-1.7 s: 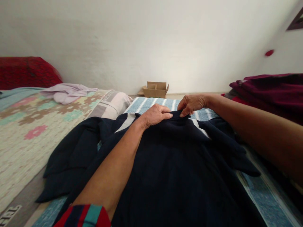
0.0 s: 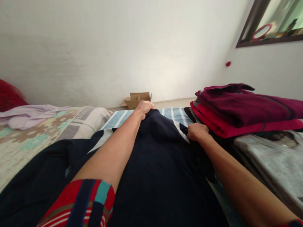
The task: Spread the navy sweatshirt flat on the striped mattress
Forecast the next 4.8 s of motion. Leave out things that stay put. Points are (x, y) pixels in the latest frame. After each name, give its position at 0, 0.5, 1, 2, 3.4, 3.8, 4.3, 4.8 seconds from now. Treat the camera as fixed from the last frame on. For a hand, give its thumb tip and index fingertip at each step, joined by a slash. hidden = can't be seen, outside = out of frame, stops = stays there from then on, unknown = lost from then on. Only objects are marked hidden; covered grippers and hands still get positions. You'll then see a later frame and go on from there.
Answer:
navy sweatshirt with white shoulder stripes: (154, 172) (155, 177) (149, 176) (142, 176) (143, 178) (144, 178) (143, 180) (146, 178)
left hand: (156, 109)/(155, 107) (160, 116)/(162, 113) (145, 119)/(147, 120) (137, 121)/(139, 119) unknown
right hand: (186, 138)/(186, 133) (199, 135)/(201, 132) (185, 131)/(186, 130) (158, 141)/(162, 136) (159, 141)/(162, 136) (159, 141)/(162, 135) (158, 141)/(163, 133) (169, 126)/(172, 128)

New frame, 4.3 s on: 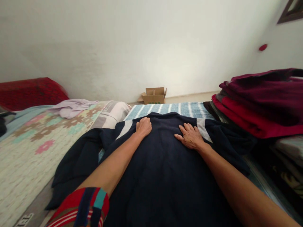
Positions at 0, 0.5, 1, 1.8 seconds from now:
left hand: (152, 123)/(152, 122) (162, 130)/(158, 123) (165, 132)/(166, 124) (180, 133)/(173, 125)
right hand: (175, 134)/(179, 126) (187, 119)/(190, 122) (193, 116)/(192, 116) (171, 200)/(179, 176)

